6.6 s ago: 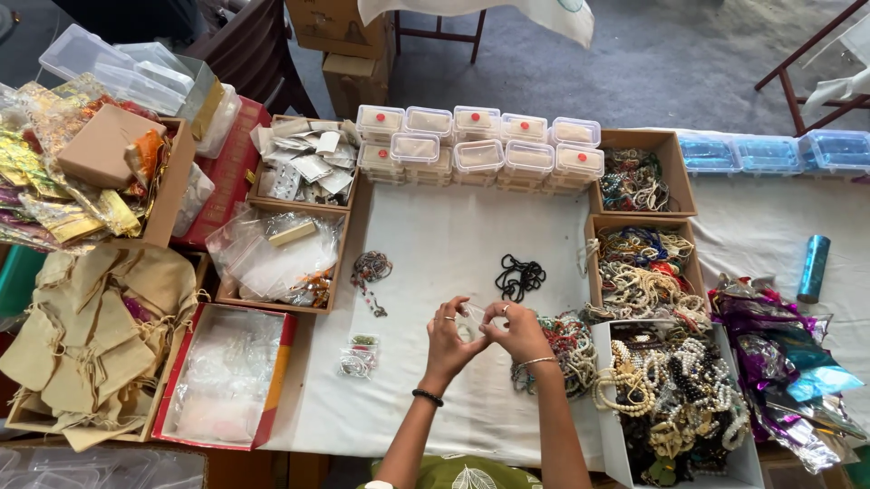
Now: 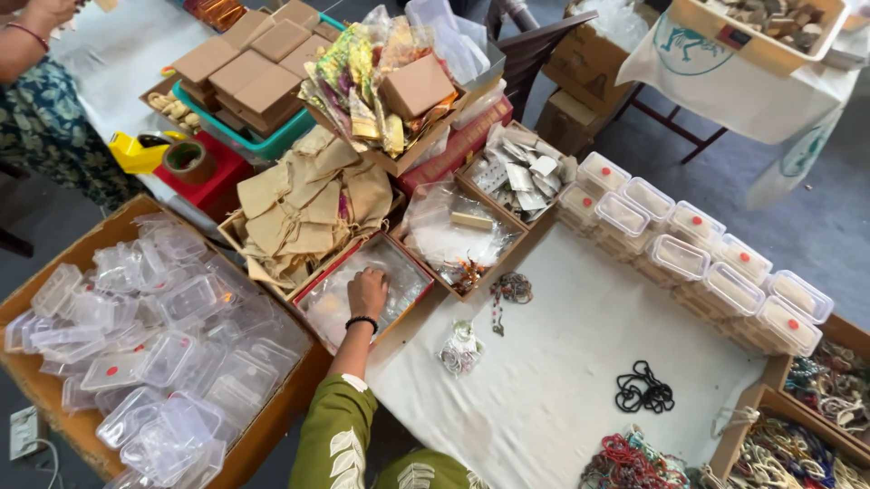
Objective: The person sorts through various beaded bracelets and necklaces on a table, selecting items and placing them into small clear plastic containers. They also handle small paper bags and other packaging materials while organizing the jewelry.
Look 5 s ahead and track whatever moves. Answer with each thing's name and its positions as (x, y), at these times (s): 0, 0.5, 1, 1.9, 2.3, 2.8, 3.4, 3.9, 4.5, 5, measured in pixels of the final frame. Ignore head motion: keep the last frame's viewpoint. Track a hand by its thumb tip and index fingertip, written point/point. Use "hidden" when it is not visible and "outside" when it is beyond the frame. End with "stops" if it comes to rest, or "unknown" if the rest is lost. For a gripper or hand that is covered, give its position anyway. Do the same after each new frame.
small clear plastic bag: hidden hidden hidden hidden (378, 251) (525, 299) (598, 370) (599, 392) (589, 376) (544, 343)
left hand: (386, 279)/(382, 272) (384, 274)/(382, 272) (386, 258)/(385, 258) (398, 267)/(393, 267) (400, 263)/(397, 262) (523, 295)/(522, 285) (599, 367)/(595, 357) (592, 420)/(625, 379) (592, 397)/(603, 362) (549, 359)/(550, 326)

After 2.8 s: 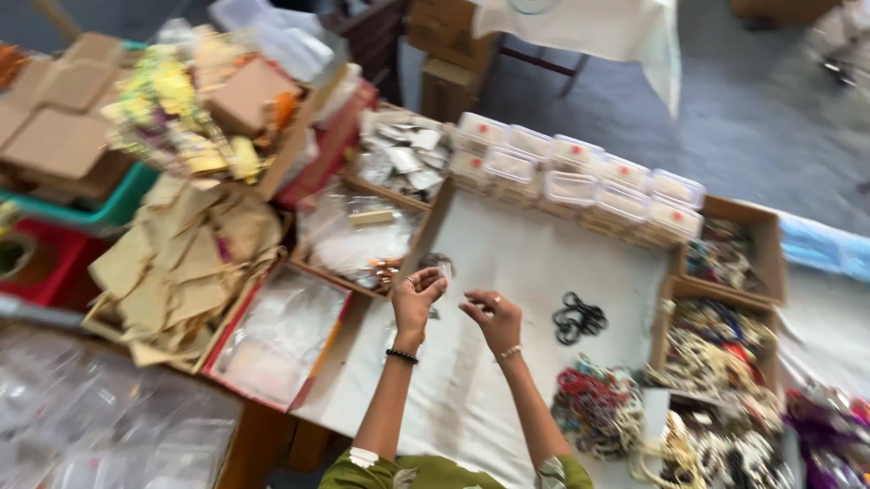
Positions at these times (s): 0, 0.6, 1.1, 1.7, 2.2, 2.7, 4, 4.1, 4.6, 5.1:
small clear plastic bag: (443, 285) (530, 324) (538, 343) (523, 334) (476, 318) (463, 314) (609, 336) (628, 350) (567, 366) (565, 353)
thin red bead string: hidden hidden hidden hidden hidden hidden (682, 332) (662, 343) (591, 342) (582, 342)
left hand: (440, 282)/(436, 272) (529, 322)/(523, 313) (537, 373)/(551, 325) (533, 352)/(531, 315) (486, 331)/(476, 300) (473, 324)/(461, 298) (612, 362)/(624, 305) (625, 378)/(651, 322) (582, 393)/(583, 355) (576, 350)/(586, 329)
right hand: (463, 307)/(469, 296) (532, 324)/(533, 321) (528, 337)/(535, 344) (589, 341)/(585, 343) (687, 366)/(672, 341) (719, 340)/(717, 339) (725, 316)/(716, 320) (674, 327)/(667, 328) (614, 330)/(607, 331) (578, 345)/(573, 343)

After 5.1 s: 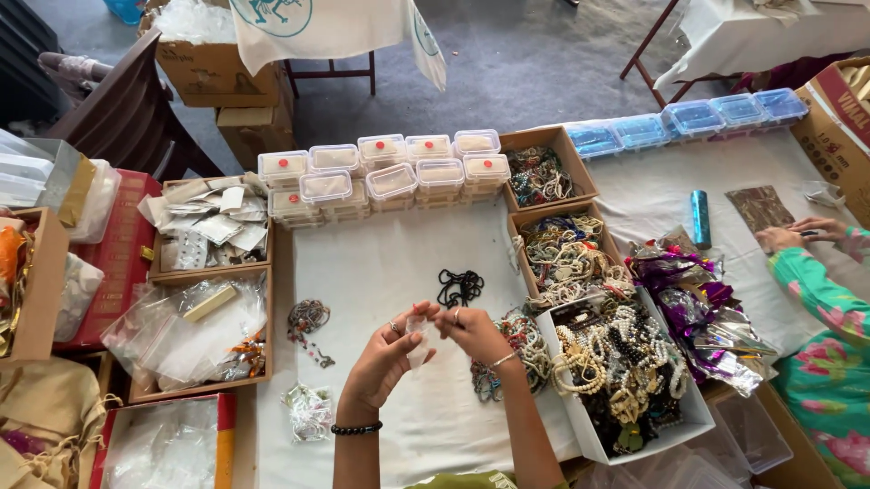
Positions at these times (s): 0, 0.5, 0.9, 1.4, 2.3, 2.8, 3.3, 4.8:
small clear plastic bag: (416, 341) (418, 371) (398, 352) (405, 376) (354, 356) (394, 374) (370, 357) (394, 390)
thin red bead string: (435, 319) (445, 360) (436, 366) (426, 341) (395, 321) (412, 342) (377, 317) (418, 364)
left hand: (418, 335)/(429, 308) (412, 352)/(436, 338) (377, 342)/(407, 313) (398, 362)/(429, 343) (329, 350)/(358, 308) (388, 370)/(411, 338) (349, 351)/(375, 315) (390, 369)/(405, 369)
right hand: (440, 321)/(437, 320) (436, 327)/(431, 319) (429, 326)/(427, 336) (428, 329)/(421, 324) (435, 329)/(427, 329) (420, 328)/(410, 327) (415, 344)/(417, 340) (429, 356)/(415, 344)

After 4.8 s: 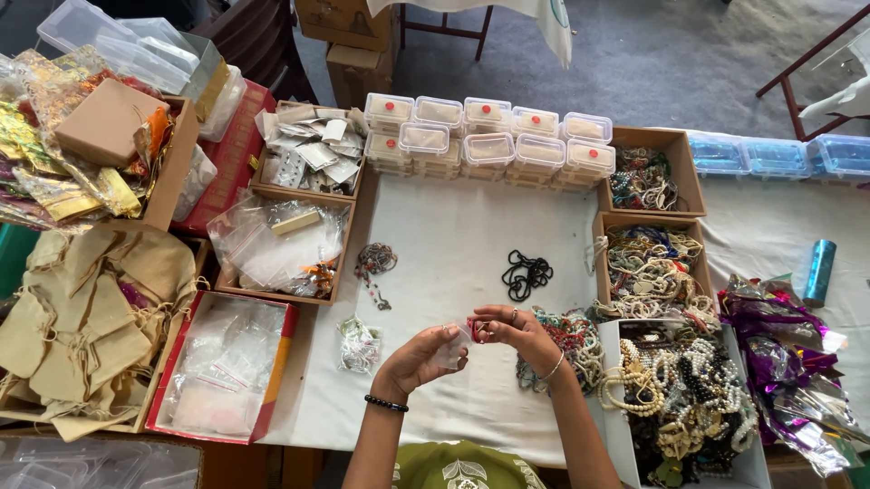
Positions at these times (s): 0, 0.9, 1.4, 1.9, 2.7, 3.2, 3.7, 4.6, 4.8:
small clear plastic bag: (450, 348) (448, 357) (458, 358) (448, 356) (456, 328) (473, 332) (477, 337) (459, 343) (461, 340)
thin red bead string: (477, 330) (476, 344) (480, 337) (499, 332) (493, 376) (499, 372) (497, 375) (479, 340) (478, 337)
left hand: (451, 327)/(463, 332) (457, 345)/(472, 344) (471, 375)/(482, 335) (463, 382)/(468, 312) (450, 325)/(448, 295) (466, 367)/(464, 296) (472, 365)/(483, 317) (473, 369)/(469, 319) (473, 364)/(471, 318)
right hand: (490, 326)/(476, 312) (485, 344)/(477, 330) (489, 338)/(487, 323) (508, 336)/(505, 312) (496, 374)/(475, 333) (502, 366)/(474, 320) (502, 368)/(471, 324) (487, 342)/(506, 282) (485, 336)/(503, 281)

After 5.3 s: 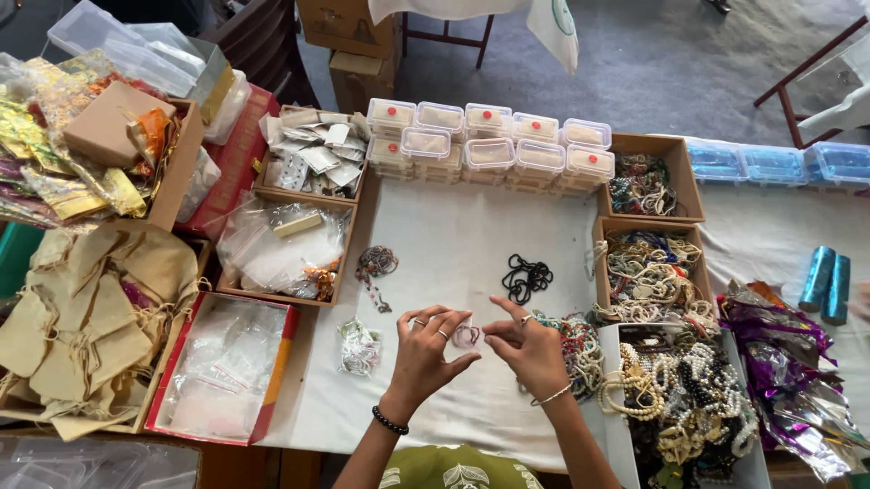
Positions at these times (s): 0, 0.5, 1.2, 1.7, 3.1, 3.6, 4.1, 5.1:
small clear plastic bag: (462, 338) (462, 347) (448, 329) (462, 337) (462, 344) (514, 349) (510, 352) (516, 358)
thin red bead string: (466, 336) (465, 340) (457, 326) (468, 337) (465, 344) (513, 347) (508, 350) (514, 356)
left hand: (480, 357)/(468, 313) (482, 344)/(468, 318) (445, 338)/(436, 348) (465, 333)/(458, 321) (450, 339)/(450, 336) (182, 333)/(173, 308) (146, 335)/(136, 313) (220, 291)/(203, 267)
right hand: (485, 340)/(494, 294) (480, 345)/(481, 333) (487, 374)/(485, 363) (480, 341)/(482, 316) (479, 344)/(478, 337) (532, 357)/(525, 358) (526, 356)/(519, 352) (522, 364)/(515, 355)

